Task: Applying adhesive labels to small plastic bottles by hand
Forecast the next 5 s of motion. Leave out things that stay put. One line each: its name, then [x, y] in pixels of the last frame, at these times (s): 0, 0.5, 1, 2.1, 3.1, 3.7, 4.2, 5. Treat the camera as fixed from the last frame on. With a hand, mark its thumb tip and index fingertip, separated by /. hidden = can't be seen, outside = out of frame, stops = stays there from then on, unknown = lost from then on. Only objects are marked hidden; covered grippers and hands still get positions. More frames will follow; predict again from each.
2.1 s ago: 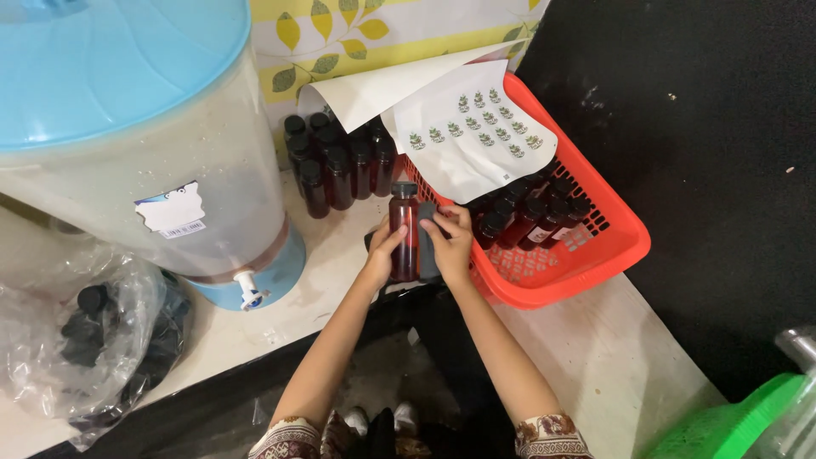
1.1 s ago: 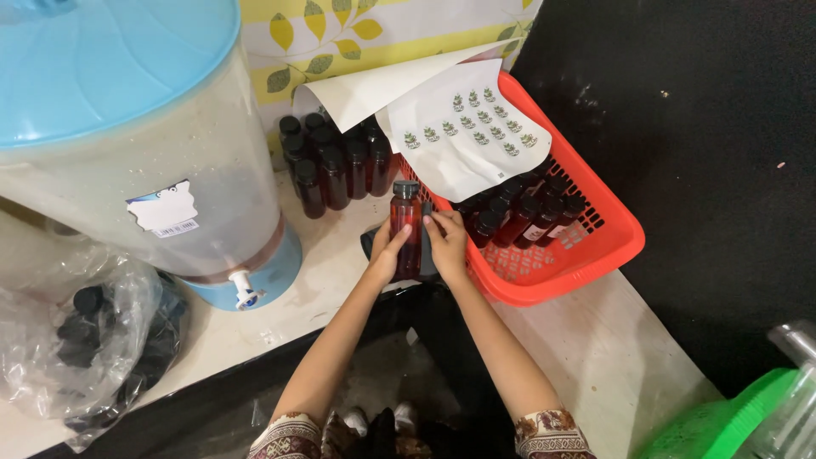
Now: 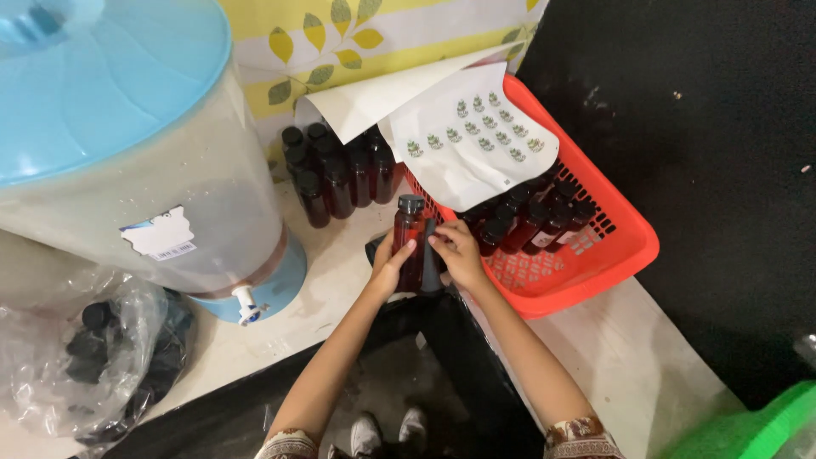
red-filled plastic bottle with black cap: [408, 241] [413, 243] [410, 247] [414, 242] [412, 250] [410, 260] [417, 257] [399, 246]
left hand: [417, 237]/[417, 229] [421, 240]/[418, 234] [419, 242]/[414, 236] [423, 247]/[415, 234] [419, 253]/[416, 236] [416, 258]/[418, 245] [419, 258]/[426, 249] [402, 241]/[412, 231]

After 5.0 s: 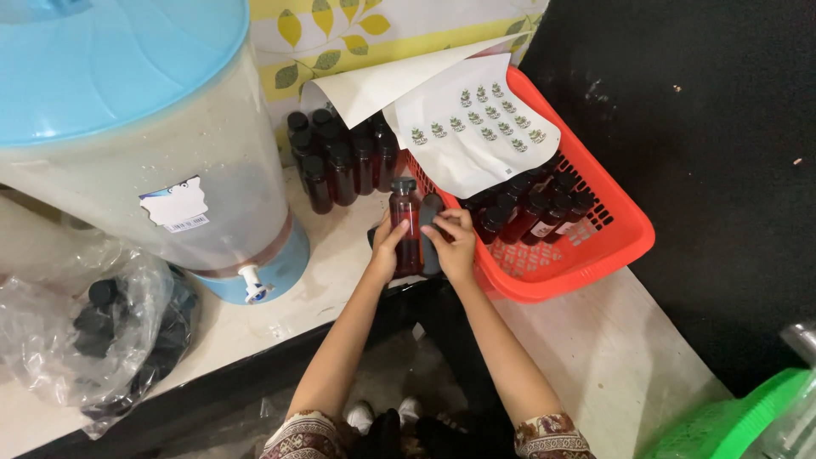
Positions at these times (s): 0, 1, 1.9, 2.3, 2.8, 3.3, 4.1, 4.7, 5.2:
red-filled plastic bottle with black cap: [405, 226] [412, 223] [412, 221] [411, 222] [416, 221] [402, 222] [408, 222] [412, 223] [428, 221]
dark grey wiping cloth: [430, 237] [432, 233] [433, 228] [434, 231] [435, 237] [427, 230] [428, 210] [432, 242] [421, 283]
left hand: [408, 221]/[417, 212] [414, 220]/[418, 210] [414, 216]/[418, 216] [413, 216]/[417, 217] [419, 219]/[424, 221] [404, 214]/[407, 202] [412, 208]/[421, 201] [432, 226]/[408, 193] [451, 237]/[420, 203]
right hand: [422, 226]/[432, 216] [410, 403]/[401, 398] [465, 297]/[447, 304] [443, 248]/[445, 244] [421, 218]/[422, 210] [428, 229]/[431, 223] [418, 224]/[419, 208] [438, 218]/[434, 214] [437, 236]/[420, 240]

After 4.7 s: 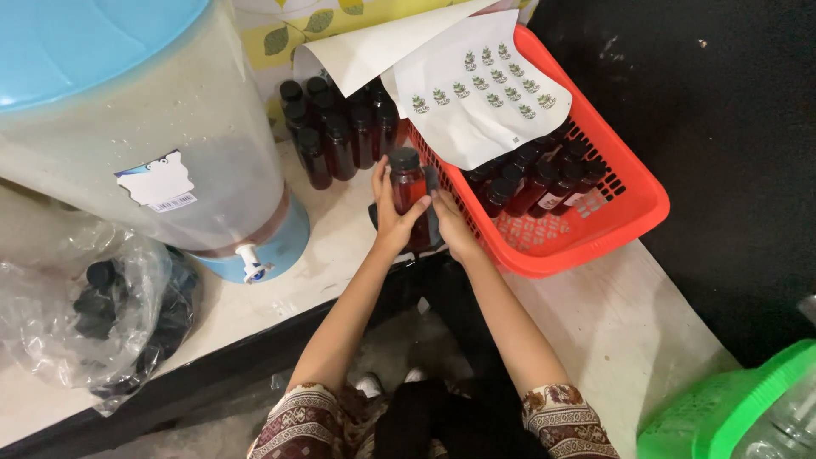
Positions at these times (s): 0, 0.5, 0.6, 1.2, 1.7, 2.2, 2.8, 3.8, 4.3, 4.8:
red-filled plastic bottle with black cap: [409, 198] [426, 195] [431, 197] [436, 196] [414, 202] [412, 208] [412, 184] [398, 181] [414, 197] [403, 196]
dark grey wiping cloth: [432, 217] [422, 259] [423, 260] [425, 241] [437, 200] [432, 208] [418, 246] [415, 214] [439, 177] [419, 179]
left hand: [430, 200]/[405, 166] [451, 211]/[417, 176] [454, 217]/[422, 178] [450, 213]/[424, 181] [426, 203]/[410, 180] [419, 202]/[408, 185] [425, 192]/[403, 164] [399, 181]/[396, 156] [411, 184]/[420, 166] [410, 160]/[419, 171]
right hand: [438, 192]/[433, 188] [437, 211]/[420, 216] [438, 205]/[418, 213] [432, 201]/[423, 202] [437, 187]/[434, 180] [433, 200]/[427, 200] [424, 205]/[415, 215] [407, 205]/[421, 188] [436, 182]/[441, 175] [406, 200]/[401, 186]

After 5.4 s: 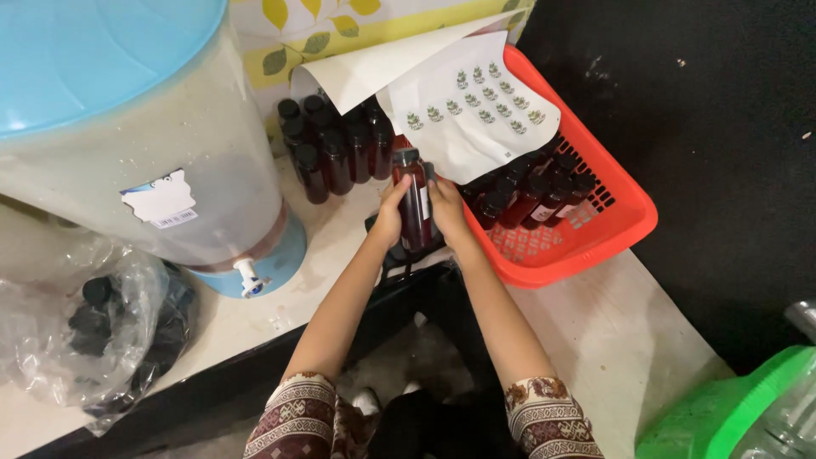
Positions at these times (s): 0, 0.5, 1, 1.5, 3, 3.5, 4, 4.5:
red-filled plastic bottle with black cap: [413, 200] [429, 183] [434, 187] [427, 195] [417, 202] [403, 198] [408, 213] [407, 204]
dark grey wiping cloth: [431, 210] [416, 251] [422, 249] [424, 250] [424, 249] [425, 220] [426, 213] [418, 247]
left hand: [414, 167]/[417, 163] [443, 180]/[431, 159] [456, 199]/[422, 171] [454, 212]/[421, 185] [436, 203]/[415, 187] [422, 192]/[405, 173] [402, 186]/[413, 189] [429, 211]/[413, 178]
right hand: [427, 180]/[419, 180] [435, 182]/[412, 192] [443, 186]/[425, 208] [448, 196]/[426, 202] [434, 214]/[425, 218] [415, 236]/[417, 223] [421, 188]/[428, 180] [437, 214]/[424, 218]

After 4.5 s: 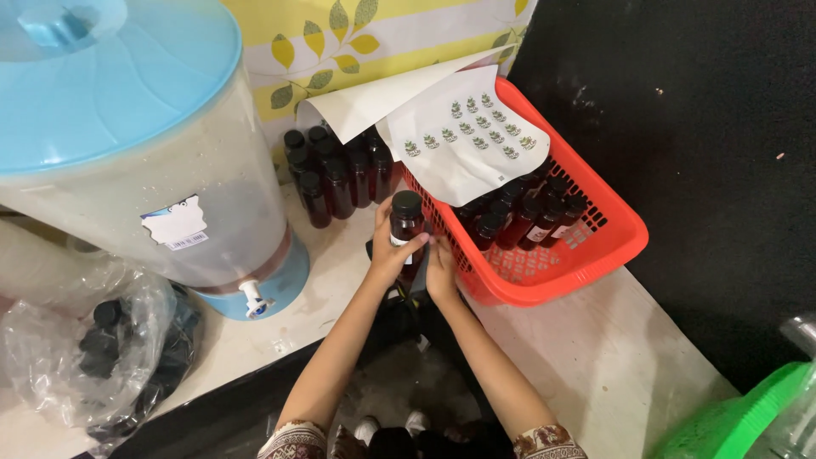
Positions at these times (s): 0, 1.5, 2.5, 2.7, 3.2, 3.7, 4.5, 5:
red-filled plastic bottle with black cap: [407, 229] [423, 227] [417, 236] [411, 218] [405, 221] [415, 242] [422, 260] [405, 250]
dark grey wiping cloth: [418, 270] [418, 294] [419, 292] [420, 275] [424, 232] [432, 253] [430, 301] [422, 257]
left hand: [427, 236]/[412, 204] [431, 233]/[424, 212] [443, 247]/[403, 222] [433, 232]/[396, 219] [402, 218]/[405, 207] [421, 242]/[413, 225] [423, 251]/[422, 246] [404, 227]/[416, 239]
right hand: [436, 239]/[423, 243] [416, 257]/[413, 240] [430, 241]/[417, 248] [435, 247]/[431, 245] [416, 238]/[417, 219] [438, 233]/[431, 229] [434, 256]/[427, 252] [422, 249]/[425, 234]

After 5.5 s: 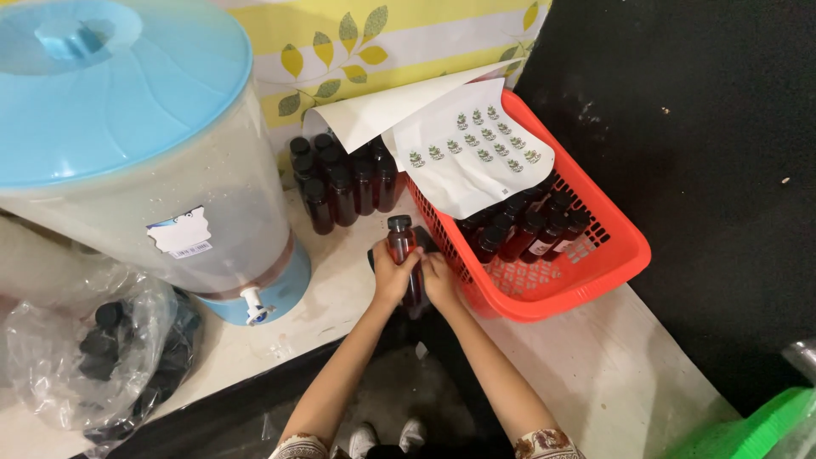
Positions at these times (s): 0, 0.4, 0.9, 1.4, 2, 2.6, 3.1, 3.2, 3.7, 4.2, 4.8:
red-filled plastic bottle with black cap: [405, 259] [399, 242] [389, 251] [386, 257] [375, 254] [363, 261] stops
dark grey wiping cloth: [422, 296] [397, 350] [381, 413] stops
white sheet of green logo labels: [469, 149] [469, 149] [469, 149] [469, 149] [469, 149] [469, 149] [468, 144] [467, 144] [467, 157] [469, 160] [455, 163]
left hand: [423, 249]/[399, 241] [424, 242]/[392, 220] [413, 256]/[383, 237] [407, 262]/[379, 242] [395, 260]/[364, 243] [382, 272]/[355, 250] [380, 270]/[354, 248] [380, 269]/[353, 248] [439, 259]/[432, 220] [424, 232]/[430, 228] [439, 241]/[445, 211]
right hand: [425, 255]/[418, 261] [410, 278]/[399, 277] [422, 265]/[419, 257] [421, 277]/[417, 267] [414, 274]/[414, 258] [407, 253]/[401, 239] [459, 230]/[456, 220] [458, 229]/[454, 216] [464, 230]/[454, 221] [455, 237]/[450, 231] [455, 234]/[445, 226]

